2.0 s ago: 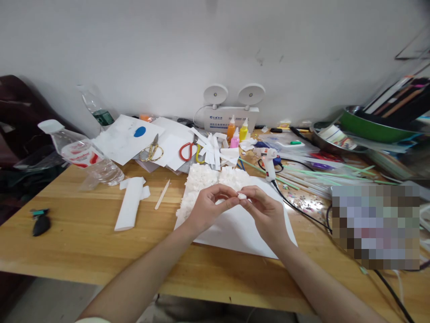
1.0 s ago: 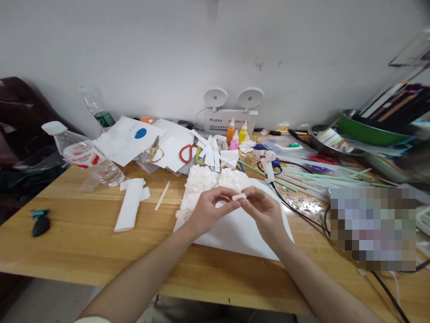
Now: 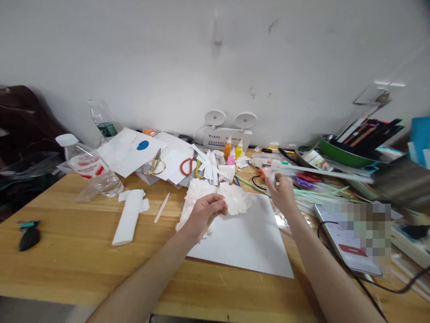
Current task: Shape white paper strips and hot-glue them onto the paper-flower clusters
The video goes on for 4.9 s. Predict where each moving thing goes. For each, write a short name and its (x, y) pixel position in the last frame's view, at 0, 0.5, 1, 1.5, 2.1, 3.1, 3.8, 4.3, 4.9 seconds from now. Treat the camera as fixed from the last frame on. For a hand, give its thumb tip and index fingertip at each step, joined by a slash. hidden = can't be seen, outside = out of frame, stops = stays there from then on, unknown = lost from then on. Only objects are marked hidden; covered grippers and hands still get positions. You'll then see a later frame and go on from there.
white hot glue gun: (274, 169) (269, 190) (265, 204) stops
small folded white paper petal: (224, 202) (219, 193) (222, 195) (225, 197) stops
left hand: (226, 201)/(225, 204) (217, 194)/(218, 195) (221, 195)/(221, 197) stops
right hand: (266, 179)/(268, 179) (261, 201)/(260, 204) (259, 219)/(259, 224) stops

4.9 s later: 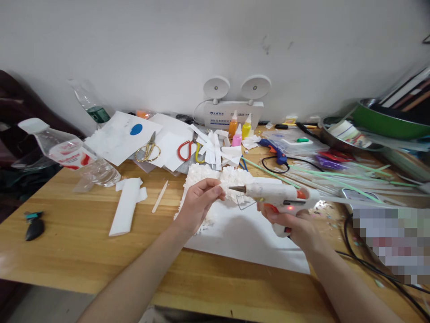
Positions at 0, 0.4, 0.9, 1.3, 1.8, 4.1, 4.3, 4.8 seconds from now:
white hot glue gun: (279, 195) (277, 193) (282, 161) (276, 159) (278, 165) stops
small folded white paper petal: (224, 188) (223, 186) (215, 181) (212, 180) (185, 183) (186, 215) stops
left hand: (222, 187)/(221, 189) (221, 186)/(220, 188) (213, 182)/(213, 182) (211, 181)/(211, 181) (185, 188)/(185, 185) (186, 216)/(185, 216) stops
right hand: (268, 214)/(268, 216) (264, 208)/(266, 213) (272, 166)/(273, 170) (266, 162)/(275, 163) (286, 172)/(303, 163) unknown

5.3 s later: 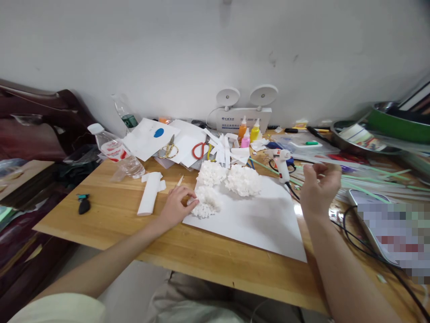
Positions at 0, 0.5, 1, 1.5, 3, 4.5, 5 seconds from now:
white paper strip: hidden hidden hidden hidden (223, 139) (233, 191) (231, 195)
left hand: (197, 200)/(196, 200) (196, 200)/(198, 200) (200, 202)/(200, 201) (196, 198)/(196, 197) (226, 135)/(224, 133) (233, 193)/(233, 197) (229, 195)/(230, 199)
right hand: (306, 166)/(314, 160) (309, 166)/(319, 163) (310, 166)/(320, 165) (311, 166)/(321, 159) (315, 167)/(304, 174) (241, 192)/(242, 193) (236, 198)/(236, 200)

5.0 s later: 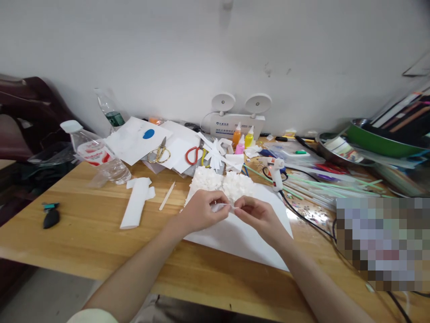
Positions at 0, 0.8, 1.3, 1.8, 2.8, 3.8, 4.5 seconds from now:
right hand: (236, 211)/(235, 213) (235, 208)/(235, 208) (234, 208)/(235, 206) (235, 207)/(233, 204) (237, 205)/(236, 205) (238, 205)/(239, 206) (237, 209)/(237, 210)

